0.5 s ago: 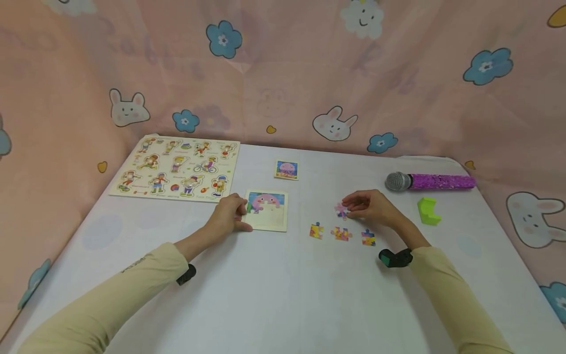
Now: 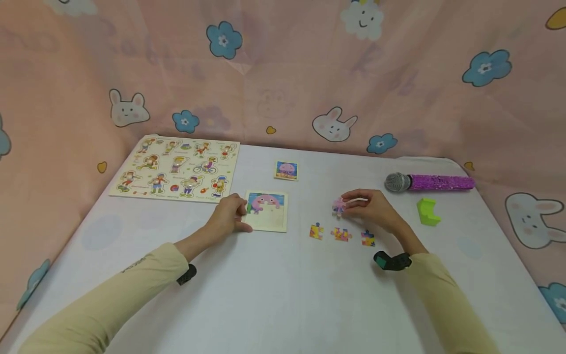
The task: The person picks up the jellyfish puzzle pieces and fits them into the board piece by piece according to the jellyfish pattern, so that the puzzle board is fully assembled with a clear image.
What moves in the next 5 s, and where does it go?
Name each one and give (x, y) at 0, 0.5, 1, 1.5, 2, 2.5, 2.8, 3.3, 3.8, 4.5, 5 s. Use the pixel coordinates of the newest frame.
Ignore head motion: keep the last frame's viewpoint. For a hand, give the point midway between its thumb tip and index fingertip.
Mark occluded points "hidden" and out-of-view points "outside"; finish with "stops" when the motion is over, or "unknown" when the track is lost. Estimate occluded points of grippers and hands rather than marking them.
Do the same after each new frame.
pink jellyfish center puzzle piece: (339, 206) (333, 204) (322, 205) (310, 207) (296, 208) (286, 207) (278, 209) (266, 209) stops
right hand: (351, 205) (346, 203) (335, 203) (322, 204) (310, 206) (299, 205) (292, 205) (279, 205) stops

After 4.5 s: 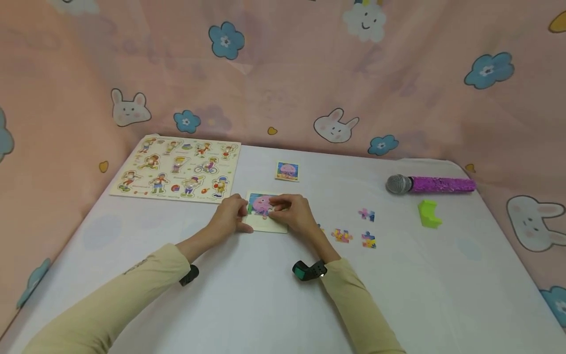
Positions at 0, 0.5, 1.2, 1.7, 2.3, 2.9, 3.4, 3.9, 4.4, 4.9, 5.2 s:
pink and blue edge puzzle piece: (367, 214) (367, 214) (367, 214) (367, 214) (367, 214) (367, 214) (367, 214) (369, 214) (351, 211) (332, 209) (320, 207)
right hand: (278, 208) (278, 207) (280, 199) (319, 194) (359, 198) (383, 209) (381, 213) (384, 214) (366, 210) (347, 207) (335, 206)

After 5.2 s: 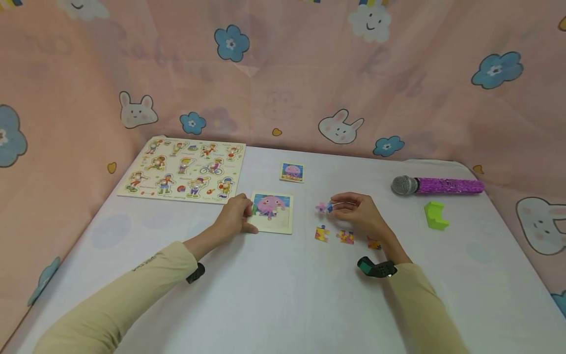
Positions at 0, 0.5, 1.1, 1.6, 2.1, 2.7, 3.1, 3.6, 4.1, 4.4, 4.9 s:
pink and blue edge puzzle piece: (325, 207) (306, 207) (286, 210) stops
right hand: (340, 207) (321, 205) (302, 208) (296, 208) (295, 210) (296, 204) (293, 207) (301, 202) (332, 217) (334, 230) (332, 232)

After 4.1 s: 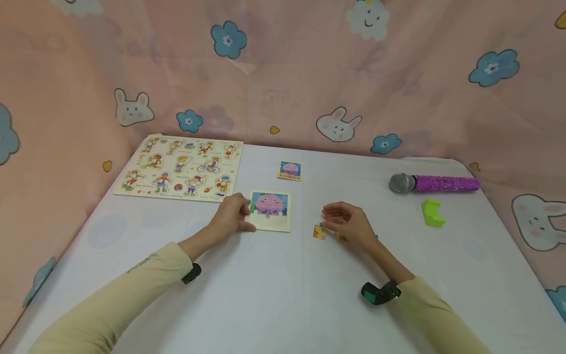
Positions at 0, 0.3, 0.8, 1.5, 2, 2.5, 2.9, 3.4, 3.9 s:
yellow corner puzzle piece: (319, 232) (319, 232) (319, 231) (316, 224) (313, 225) (308, 218) (297, 216) (282, 218) (268, 219)
right hand: (330, 215) (332, 228) (330, 230) (328, 222) (325, 223) (320, 217) (310, 215) (295, 213) (281, 215)

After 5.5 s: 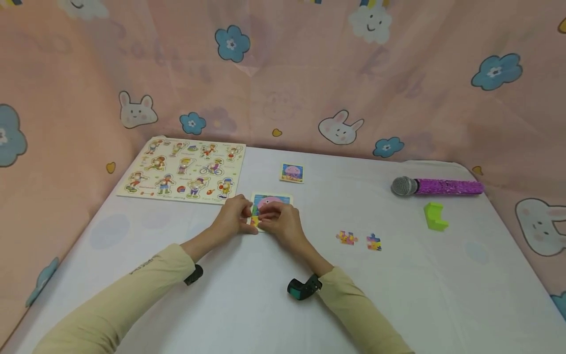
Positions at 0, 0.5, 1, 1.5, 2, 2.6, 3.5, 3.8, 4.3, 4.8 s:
orange and pink edge puzzle piece: (347, 237) (347, 237) (347, 237) (347, 237) (345, 237) (344, 232) (316, 225) (306, 222) (285, 222) (273, 221)
right hand: (268, 216) (293, 217) (342, 222) (360, 231) (357, 236) (357, 230) (328, 224) (318, 221) (298, 219) (286, 218)

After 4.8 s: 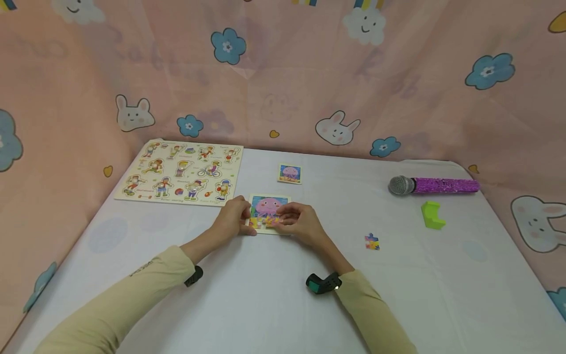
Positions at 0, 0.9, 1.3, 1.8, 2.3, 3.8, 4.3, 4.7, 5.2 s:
purple, yellow and blue corner puzzle piece: (372, 242) (372, 242) (372, 242) (372, 242) (372, 242) (372, 241) (371, 236) (355, 235) (336, 229)
right hand: (284, 219) (278, 222) (279, 221) (277, 220) (303, 216) (383, 240) (384, 236) (369, 234) (349, 229)

